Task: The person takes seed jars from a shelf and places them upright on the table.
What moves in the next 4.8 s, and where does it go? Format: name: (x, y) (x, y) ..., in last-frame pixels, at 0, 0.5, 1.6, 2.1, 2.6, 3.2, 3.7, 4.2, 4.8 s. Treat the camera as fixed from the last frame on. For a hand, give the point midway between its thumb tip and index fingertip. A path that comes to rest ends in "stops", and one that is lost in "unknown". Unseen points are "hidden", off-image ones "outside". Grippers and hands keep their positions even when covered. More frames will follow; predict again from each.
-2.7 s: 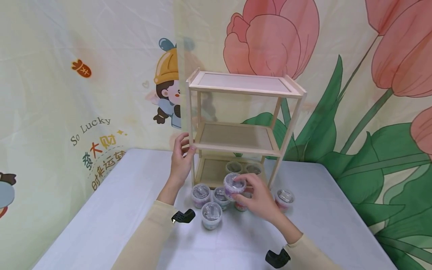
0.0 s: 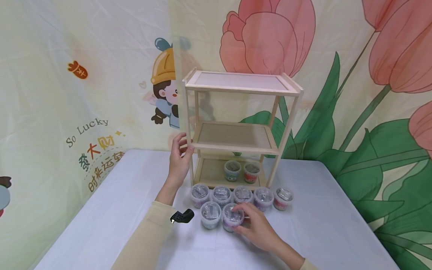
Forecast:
clear seed jar with green label: (232, 171) (232, 171) (232, 171) (232, 171) (233, 170) (232, 170) (230, 170) (233, 169) (247, 178)
right hand: (231, 222) (232, 221) (242, 202) (235, 171) (231, 170) (228, 172) (228, 172) (230, 172) (245, 181)

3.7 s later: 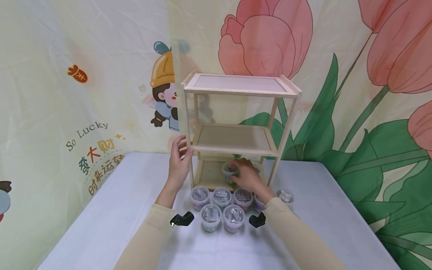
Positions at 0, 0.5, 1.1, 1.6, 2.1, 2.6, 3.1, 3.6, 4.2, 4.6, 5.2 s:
clear seed jar with green label: (230, 172) (232, 171) (246, 180) (255, 193) (262, 207) (258, 217) (257, 219) stops
right hand: (228, 174) (230, 173) (244, 182) (254, 197) (259, 212) (256, 222) (255, 225) (254, 225) (254, 225) (259, 225) (265, 200)

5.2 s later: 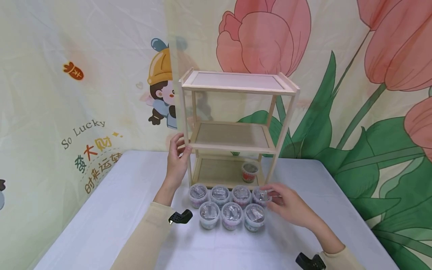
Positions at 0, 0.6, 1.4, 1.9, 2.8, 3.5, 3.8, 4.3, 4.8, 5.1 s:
clear seed jar with red label: (249, 173) (249, 173) (249, 171) (249, 170) (249, 172) (274, 187) (285, 196) (284, 211) (282, 218) (279, 218)
right hand: (262, 197) (248, 175) (244, 172) (244, 173) (245, 174) (270, 190) (280, 199) (280, 214) (277, 221) (275, 222)

